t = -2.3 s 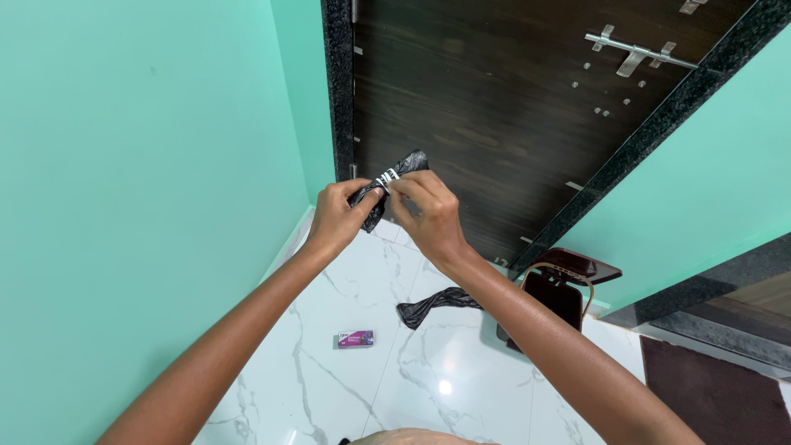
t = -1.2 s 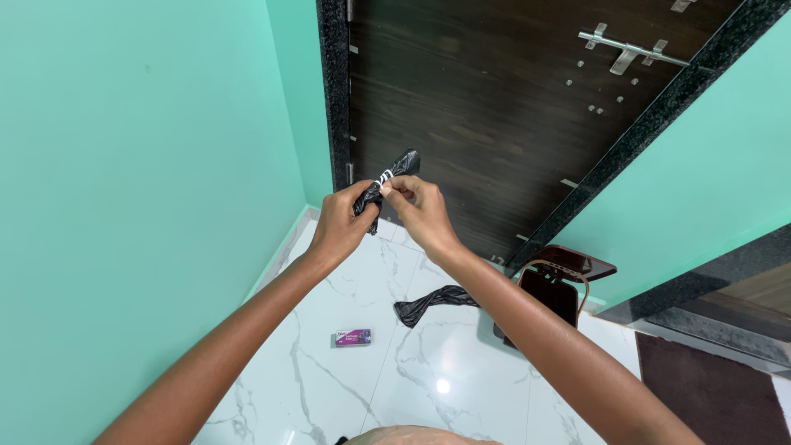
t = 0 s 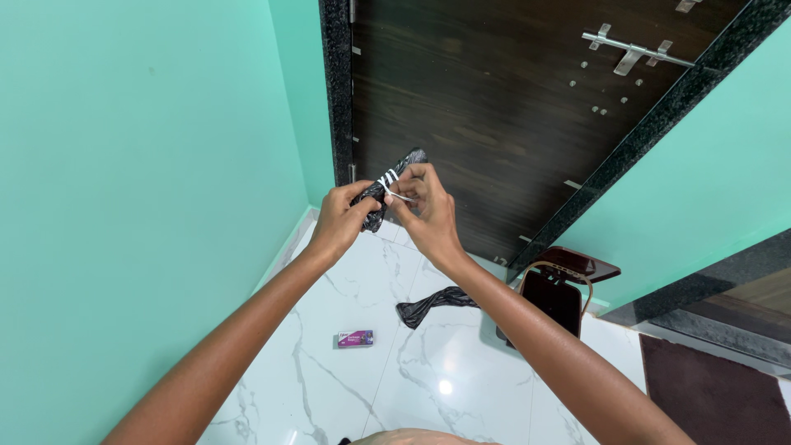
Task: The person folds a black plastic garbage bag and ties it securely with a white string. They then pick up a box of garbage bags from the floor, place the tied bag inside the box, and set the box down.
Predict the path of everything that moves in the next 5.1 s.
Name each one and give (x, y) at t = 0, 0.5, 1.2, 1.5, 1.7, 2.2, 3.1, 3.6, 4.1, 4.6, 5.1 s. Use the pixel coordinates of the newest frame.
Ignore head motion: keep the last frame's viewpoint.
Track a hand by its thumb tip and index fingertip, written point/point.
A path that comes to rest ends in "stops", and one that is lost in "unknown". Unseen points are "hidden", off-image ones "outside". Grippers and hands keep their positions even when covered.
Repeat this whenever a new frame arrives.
rolled black garbage bag: (388, 182) (385, 188) (386, 192) (385, 195) (386, 197) (391, 199) (386, 203) (385, 199) stops
left hand: (375, 202)/(385, 199) (386, 195)/(390, 174) (381, 199)/(388, 182) (386, 196)/(390, 186) (385, 194)/(384, 194) (377, 195)/(378, 202) (377, 193)/(377, 201) (376, 194)/(375, 200) (370, 194)/(372, 196) stops
right hand: (388, 197)/(401, 182) (388, 202)/(394, 187) (400, 185)/(395, 188) (398, 186)/(393, 196) (394, 189)/(391, 198) (415, 184)/(410, 173) (396, 205)/(395, 181) (385, 219)/(393, 181) (389, 207)/(388, 193) (413, 196)/(403, 179) (378, 220)/(380, 188)

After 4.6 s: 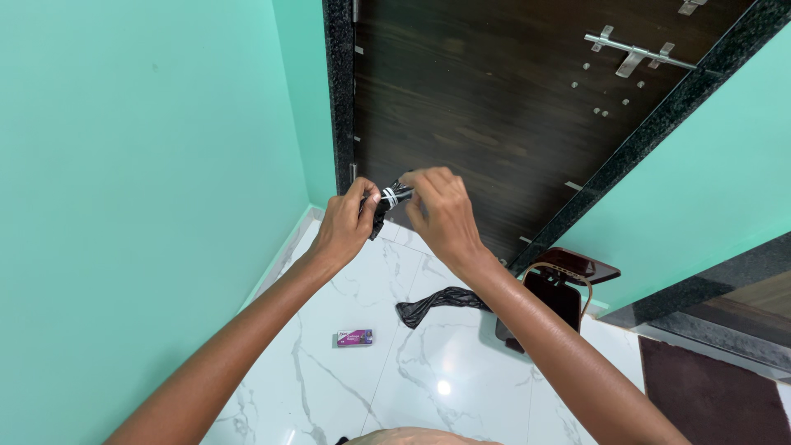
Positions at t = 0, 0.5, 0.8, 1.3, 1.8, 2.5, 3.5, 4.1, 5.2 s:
rolled black garbage bag: (388, 198) (385, 197) (383, 194) (380, 196) (376, 191) (368, 178) (368, 185) (376, 201) (384, 196)
white string: (389, 197) (383, 199) (381, 195) (379, 199) (375, 194) (368, 178) (367, 185) (382, 201) (393, 196)
left hand: (375, 193)/(374, 199) (372, 197)/(373, 195) (370, 196)/(369, 200) (366, 200)/(365, 203) (364, 193)/(363, 195) (350, 180)/(352, 178) (350, 182)/(353, 183) (362, 215)/(356, 199) (309, 174)/(319, 170)
right hand: (414, 198)/(404, 181) (379, 222)/(381, 189) (397, 205)/(395, 198) (430, 172)/(423, 163) (384, 202)/(384, 194) (398, 192)/(395, 189) (413, 181)/(406, 209) (395, 206)/(393, 191) (412, 192)/(410, 186)

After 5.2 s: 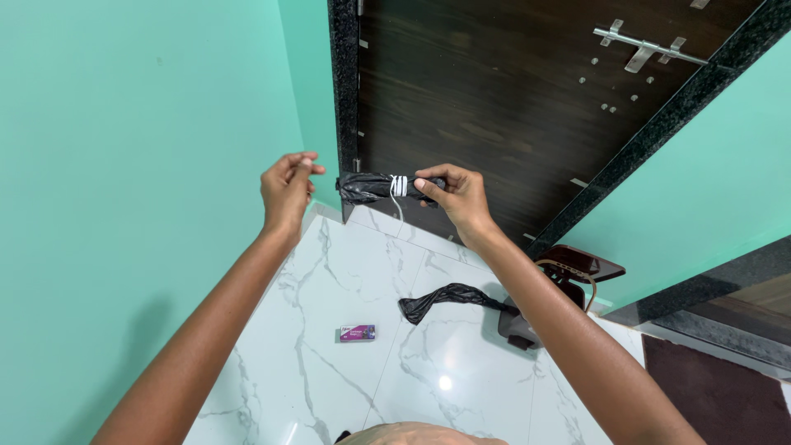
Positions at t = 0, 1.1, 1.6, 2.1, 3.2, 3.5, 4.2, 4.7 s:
rolled black garbage bag: (389, 187) (392, 183) (392, 190) (387, 196) (389, 190) (386, 194) (380, 197) (367, 201)
white string: (398, 187) (401, 184) (396, 189) (393, 195) (394, 189) (395, 193) (387, 195) (375, 200)
left hand: (313, 163)/(323, 159) (347, 187)/(339, 167) (382, 191)/(384, 158) (364, 206)/(363, 194) (373, 210)/(379, 181) (368, 202)/(368, 186) (349, 215)/(354, 188) (336, 209)/(334, 188)
right hand: (417, 183)/(415, 177) (421, 181)/(419, 177) (416, 183)/(415, 179) (413, 187)/(413, 182) (417, 182)/(414, 178) (421, 185)/(412, 179) (418, 201)/(415, 182) (402, 211)/(401, 194)

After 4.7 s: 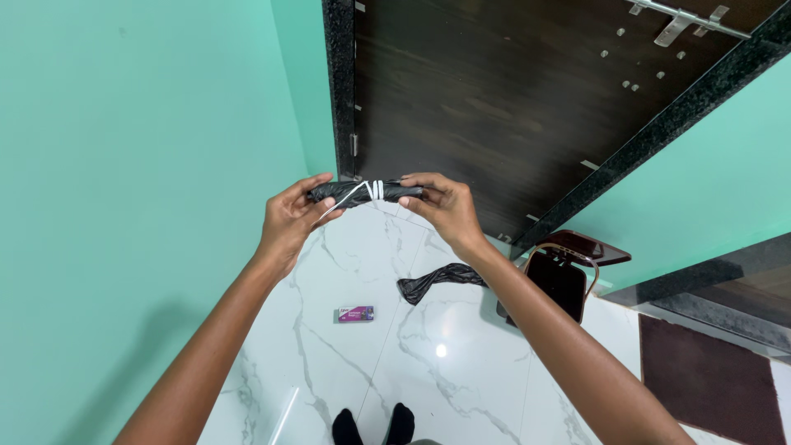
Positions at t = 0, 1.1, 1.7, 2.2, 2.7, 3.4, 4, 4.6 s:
rolled black garbage bag: (366, 192) (374, 254) (382, 287) (381, 281) (381, 285) (385, 271) (401, 226) (437, 171)
white string: (374, 190) (379, 254) (386, 287) (386, 280) (386, 285) (391, 271) (407, 226) (446, 171)
pink garbage bags box: (355, 314) (355, 314) (355, 314) (350, 309) (353, 313) (349, 284) (303, 234) (309, 171)
left hand: (332, 201)/(330, 177) (335, 261)/(333, 247) (341, 320)/(342, 301) (340, 329)/(343, 305) (341, 331)/(344, 310) (339, 304)/(337, 284) (293, 256)/(288, 226) (295, 189)/(290, 140)
right hand: (404, 202)/(403, 184) (393, 257)/(392, 253) (398, 289)/(398, 286) (399, 284)/(398, 280) (399, 288)/(398, 284) (405, 275)/(404, 271) (424, 232)/(422, 226) (469, 177)/(467, 168)

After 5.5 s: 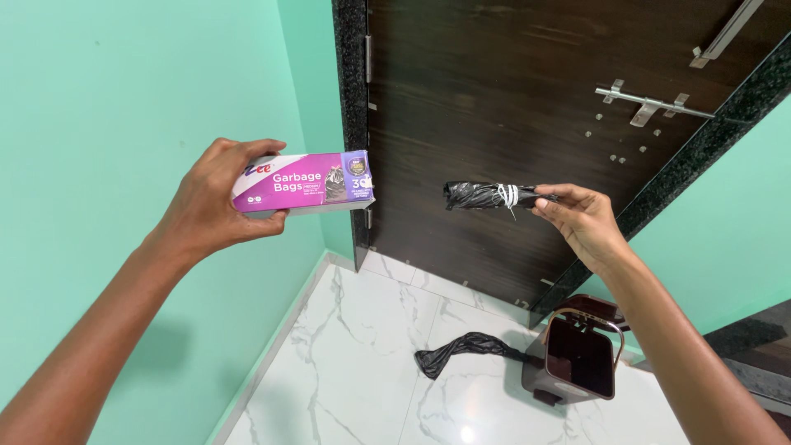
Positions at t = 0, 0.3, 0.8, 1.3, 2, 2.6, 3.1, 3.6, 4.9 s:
rolled black garbage bag: (494, 195) (500, 195) (491, 204) (494, 197) (489, 189) (483, 173) (462, 178) (451, 192) (443, 186)
white string: (508, 195) (514, 195) (504, 203) (505, 196) (503, 188) (497, 170) (478, 175) (446, 194) hidden
pink garbage bags box: (304, 183) (298, 186) (310, 186) (315, 189) (338, 196) (350, 205) (352, 207) (364, 211) (382, 203)
left hand: (281, 216)/(281, 150) (277, 216)/(275, 151) (286, 216)/(289, 152) (294, 219)/(295, 158) (316, 227)/(315, 167) (330, 236)/(324, 185) (332, 233)/(327, 186) (343, 241)/(336, 191) (361, 236)/(354, 187)
right hand: (544, 203)/(539, 191) (548, 203)/(543, 191) (538, 210)/(534, 196) (540, 201)/(536, 189) (540, 193)/(535, 179) (538, 177)/(536, 161) (518, 179)/(514, 161) (489, 195)/(482, 180) (446, 195)/(437, 172)

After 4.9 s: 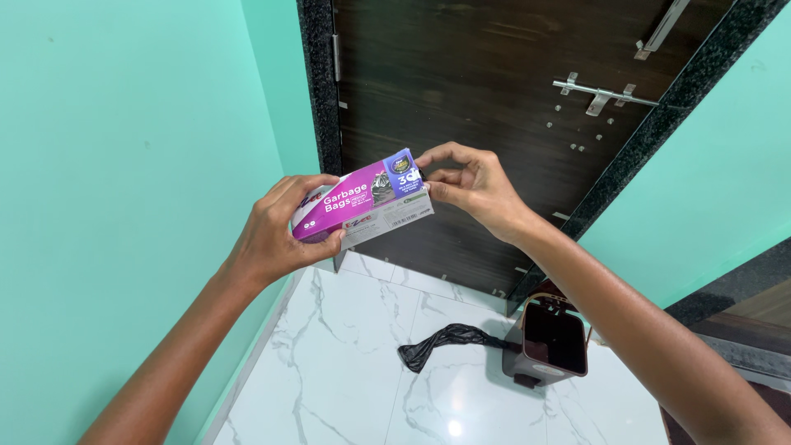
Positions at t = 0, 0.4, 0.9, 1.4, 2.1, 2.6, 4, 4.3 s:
left hand: (343, 234)/(334, 185) (343, 231)/(333, 183) (338, 230)/(330, 183) (333, 231)/(325, 185) (340, 241)/(333, 188) (324, 241)/(301, 181) (315, 245)/(296, 191) (316, 250)/(298, 196)
right hand: (426, 190)/(417, 167) (426, 184)/(425, 165) (424, 190)/(422, 171) (429, 171)/(425, 145) (411, 204)/(407, 179) (416, 195)/(409, 176) (411, 235)/(406, 174) (407, 243)/(405, 179)

